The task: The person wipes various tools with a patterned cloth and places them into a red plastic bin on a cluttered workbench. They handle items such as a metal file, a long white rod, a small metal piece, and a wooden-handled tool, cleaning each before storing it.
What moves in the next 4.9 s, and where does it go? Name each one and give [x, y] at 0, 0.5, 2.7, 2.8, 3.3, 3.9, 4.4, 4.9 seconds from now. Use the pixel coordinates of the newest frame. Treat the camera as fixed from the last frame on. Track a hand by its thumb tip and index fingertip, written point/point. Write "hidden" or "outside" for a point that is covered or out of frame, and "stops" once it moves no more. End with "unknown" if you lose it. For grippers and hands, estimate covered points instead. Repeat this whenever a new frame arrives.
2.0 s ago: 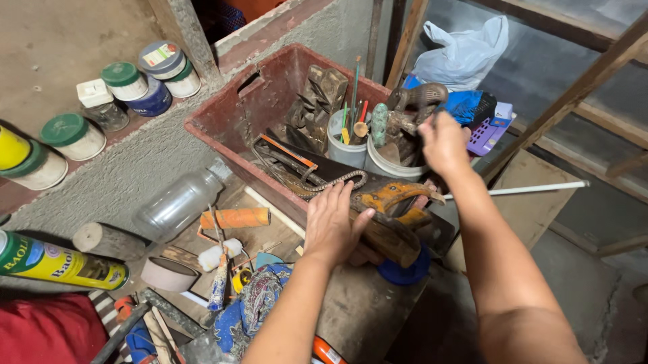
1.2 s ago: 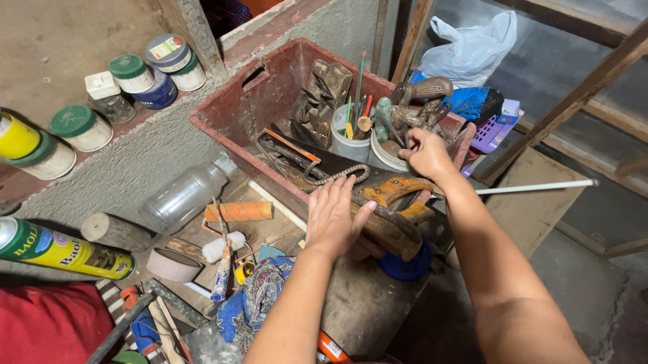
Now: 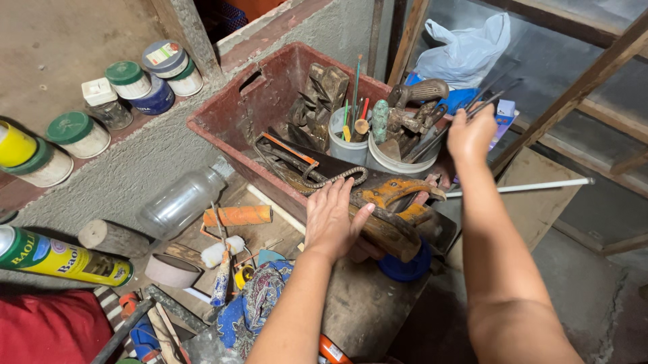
square gray metal plate: [208, 347] [208, 347] [208, 347] [208, 347] [219, 357] [242, 317] [295, 257] [283, 273]
long cement-spattered metal bar: [176, 309] [176, 309] [176, 309] [176, 309] [176, 309] [176, 309] [176, 309] [215, 325]
left hand: [372, 207]/[348, 177] [371, 207]/[347, 178] outside/[279, 348] outside outside outside outside outside
right hand: [460, 109]/[470, 108] [436, 116]/[449, 115] unknown

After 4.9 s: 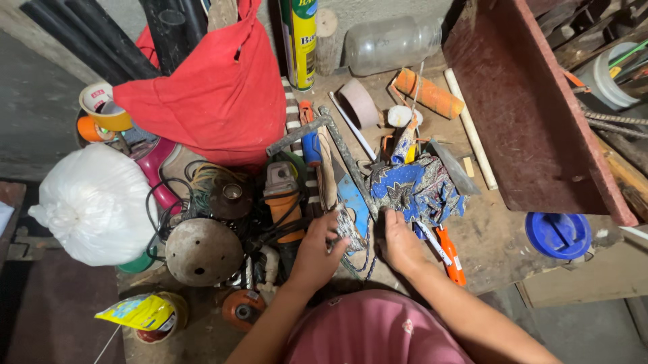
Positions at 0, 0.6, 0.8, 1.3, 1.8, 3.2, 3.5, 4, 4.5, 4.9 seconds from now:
blue patterned cloth: [417, 190] [403, 192] [411, 191] [397, 190] [398, 206] [435, 188] [406, 209] [395, 227] [399, 209] [396, 182]
long cement-spattered metal bar: [356, 177] [343, 185] [345, 205] [361, 193] [409, 204] [486, 171] [451, 169] [504, 139] [471, 158] [411, 178]
left hand: [347, 243]/[337, 215] [353, 216]/[355, 227] [345, 226]/[347, 240] [350, 249]/[348, 264] [384, 271]/[380, 278] [445, 250]/[437, 255] [430, 227]/[426, 221] [461, 254]/[437, 209] [375, 223]/[377, 202] [398, 184]/[378, 168]
right hand: [380, 239]/[386, 210] [394, 206]/[408, 175] [427, 190]/[433, 174] [442, 161]/[446, 177] [386, 241]/[383, 211] [462, 184]/[437, 177] [431, 204]/[411, 200] [443, 194]/[431, 194] [459, 220]/[456, 218] [430, 246]/[424, 225]

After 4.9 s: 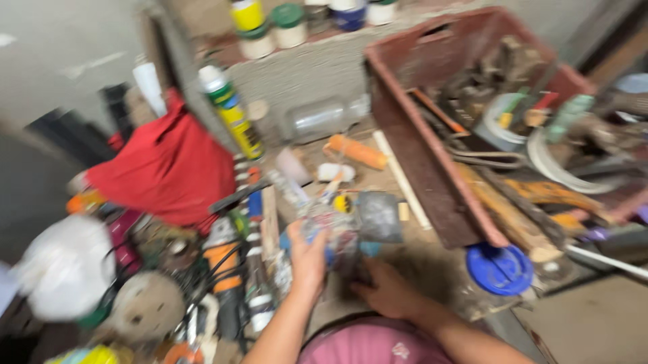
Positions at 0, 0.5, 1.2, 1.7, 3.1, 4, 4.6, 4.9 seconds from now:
blue patterned cloth: [326, 231] [269, 202] [291, 231] stops
long cement-spattered metal bar: [316, 224] [345, 243] [547, 132] [541, 109] [440, 118] [462, 157] stops
thin white rod: [288, 232] [288, 232] [288, 232] [288, 232] [288, 232] [288, 232] [311, 228] [316, 224]
left hand: [325, 231]/[309, 219] [265, 205]/[251, 198] [473, 232]/[469, 176] [508, 222]/[489, 171] [474, 239]/[466, 185] [300, 314]/[276, 276] [270, 323]/[246, 288] [265, 307]/[245, 276]
right hand: [354, 286]/[350, 267] [394, 304]/[398, 288] [580, 212]/[587, 196] [573, 154]/[584, 143] [451, 145]/[451, 130] [346, 276]/[344, 268] [337, 243]/[338, 233] [342, 240]/[343, 236]

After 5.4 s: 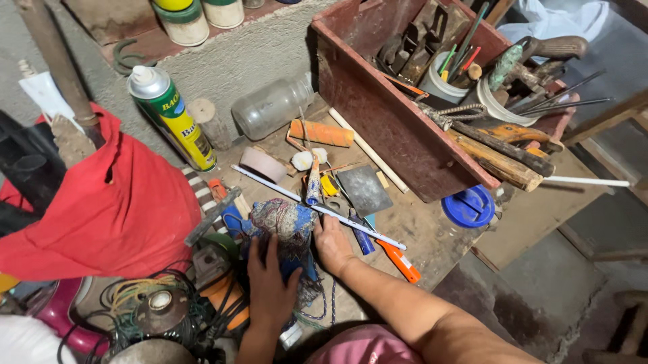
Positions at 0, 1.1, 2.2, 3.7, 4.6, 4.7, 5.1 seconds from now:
blue patterned cloth: [280, 231] [283, 235] [295, 253] [304, 258] [271, 281] [276, 281] [290, 266]
flat rusty metal file: hidden hidden hidden [333, 242] [378, 218] [401, 211] [533, 128]
thin white rod: [319, 207] [326, 205] [326, 235] stops
left hand: [298, 271]/[273, 240] [296, 262]/[282, 250] [308, 256]/[299, 249] [339, 283]/[306, 256] [349, 238]/[343, 230] [361, 227]/[357, 217] [445, 201]/[430, 142]
right hand: [323, 238]/[320, 221] [324, 229]/[325, 212] [330, 327]/[321, 287] [319, 247]/[323, 246] [407, 220]/[403, 199] [429, 217]/[423, 198] [561, 144]/[570, 126]

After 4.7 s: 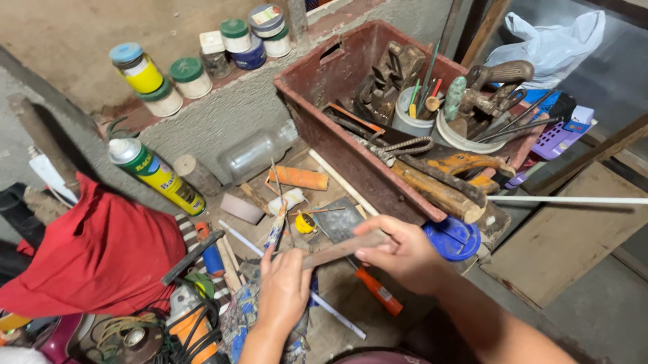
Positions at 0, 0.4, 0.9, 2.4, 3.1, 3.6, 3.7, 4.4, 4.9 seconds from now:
blue patterned cloth: [251, 318] [267, 304] [267, 304] [267, 304] [269, 306] [292, 266] [304, 242] [302, 257] [300, 289]
flat rusty metal file: [342, 249] [444, 163] [405, 98] hidden hidden hidden hidden hidden hidden
left hand: [311, 265]/[307, 255] [392, 235]/[367, 181] [430, 232]/[411, 181] [346, 337]/[322, 281] outside/[234, 323] outside/[174, 342] outside/[166, 346] [236, 356]/[186, 342] [238, 353]/[187, 338]
right hand: [361, 254]/[357, 235] [472, 176]/[478, 158] [424, 91]/[418, 85] [345, 254]/[332, 238] [288, 358]/[262, 320] [310, 264]/[306, 250] [322, 245]/[321, 230] [308, 268]/[298, 251] [308, 300]/[290, 280]

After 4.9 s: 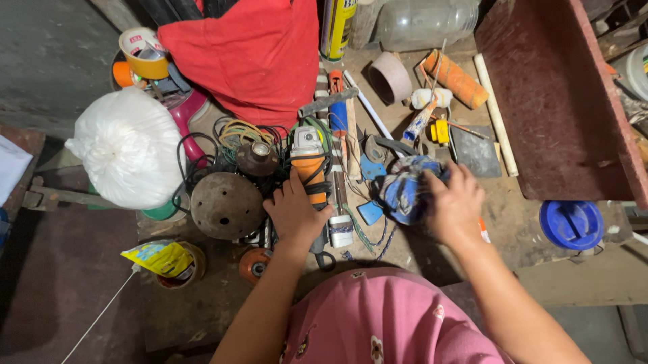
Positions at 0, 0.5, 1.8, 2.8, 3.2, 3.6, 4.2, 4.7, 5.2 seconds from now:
blue patterned cloth: [410, 190] [428, 197] [428, 197] [479, 174] [381, 180] [442, 98] [426, 120] [428, 176] [445, 211]
machete in white-banded wooden sheath: [332, 164] [329, 162] [420, 142] [384, 184] [409, 180] [380, 184] [399, 140] [419, 62] [375, 54]
left hand: [330, 211]/[292, 171] [329, 209]/[291, 170] [425, 292]/[425, 225] [361, 245]/[359, 220] [372, 253]/[370, 235] [330, 267]/[344, 227] [346, 245]/[352, 211] [425, 177]/[419, 141] [440, 164]/[400, 120]
right hand: [430, 205]/[425, 177] [328, 256]/[339, 209] [467, 329]/[431, 279] [467, 192]/[471, 187] [394, 218]/[393, 191] [442, 131]/[446, 105] [469, 120]/[447, 109] [419, 189]/[416, 180] [394, 267]/[382, 267]

